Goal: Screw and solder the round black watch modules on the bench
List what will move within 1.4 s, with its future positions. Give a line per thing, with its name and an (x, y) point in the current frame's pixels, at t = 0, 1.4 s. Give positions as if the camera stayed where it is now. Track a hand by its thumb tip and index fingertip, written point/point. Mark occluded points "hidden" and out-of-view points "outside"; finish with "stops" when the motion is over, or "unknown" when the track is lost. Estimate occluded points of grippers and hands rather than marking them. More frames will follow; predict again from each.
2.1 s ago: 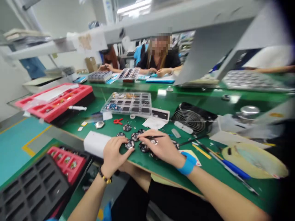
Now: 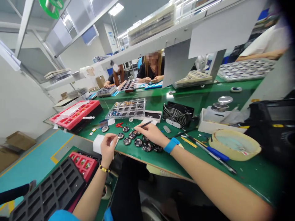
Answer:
black tweezers: (145, 125) (158, 116)
right hand: (137, 127)/(135, 130) (146, 115)/(144, 116)

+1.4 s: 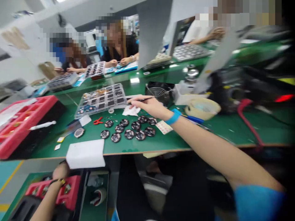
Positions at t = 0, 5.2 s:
black tweezers: (144, 99) (180, 124)

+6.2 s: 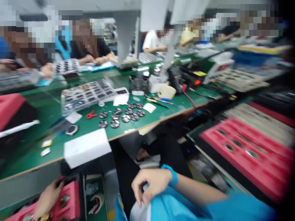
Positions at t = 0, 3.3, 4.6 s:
black tweezers: (159, 104) (175, 107) (117, 125)
left hand: (61, 182)/(67, 181) (108, 128)/(105, 119) (107, 128)/(104, 118)
right hand: (144, 210)/(138, 202) (168, 110)/(171, 112) (113, 126)/(108, 126)

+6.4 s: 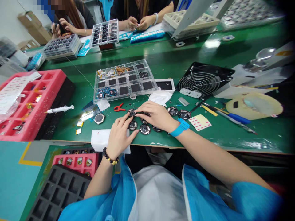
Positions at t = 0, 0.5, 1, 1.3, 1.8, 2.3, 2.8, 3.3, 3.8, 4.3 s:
black tweezers: (143, 114) (143, 114) (142, 116) (142, 117) (143, 114) (146, 114) (146, 113) (145, 111) (152, 104) (147, 112)
left hand: (137, 130)/(135, 117) (137, 129)/(135, 117) (137, 129)/(136, 117) (137, 129)/(135, 118) (137, 129)/(135, 117) (138, 129)/(135, 117) (138, 129)/(135, 117) (137, 129)/(135, 116) (127, 124)/(126, 120) (127, 125)/(127, 124)
right hand: (136, 115)/(134, 112) (137, 115)/(134, 112) (136, 117)/(132, 115) (136, 118)/(133, 116) (136, 115)/(134, 113) (138, 115)/(135, 113) (138, 114)/(134, 113) (137, 112)/(133, 111) (139, 108)/(137, 109) (137, 118)/(134, 119)

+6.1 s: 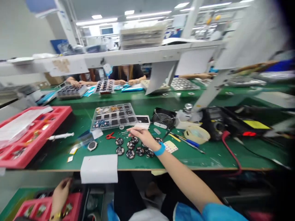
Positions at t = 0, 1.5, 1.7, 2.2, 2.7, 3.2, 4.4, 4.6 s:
black tweezers: (133, 131) (183, 148) (182, 148) (183, 148) (182, 149) (182, 150) (187, 147) (192, 150)
left hand: (69, 177)/(71, 181) (99, 165)/(94, 158) (112, 155)/(106, 150) (125, 155)/(124, 149) (120, 151)/(120, 147) (123, 153)/(122, 147) (156, 161)/(159, 151) (160, 162)/(161, 153)
right hand: (129, 130)/(125, 131) (182, 153)/(177, 149) (184, 153)/(179, 150) (186, 155)/(179, 150) (185, 156)/(179, 151) (184, 152)/(180, 147) (191, 150)/(188, 147) (191, 151)/(190, 149)

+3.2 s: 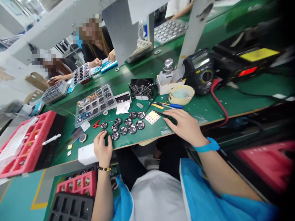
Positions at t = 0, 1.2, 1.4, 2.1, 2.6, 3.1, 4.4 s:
black tweezers: (165, 116) (169, 112) (174, 114) (173, 123) (153, 136) (152, 136) (152, 141)
round black watch module: (140, 125) (141, 125) (141, 127) (142, 131) stops
left hand: (109, 136)/(108, 132) (140, 134)/(140, 125) (143, 134)/(144, 126) (143, 135)/(138, 119) stops
right hand: (167, 118)/(163, 113) (173, 114)/(171, 112) (173, 115)/(172, 113) (167, 123)/(165, 120) (148, 137)/(144, 134) (147, 137)/(143, 134) (149, 139)/(141, 135)

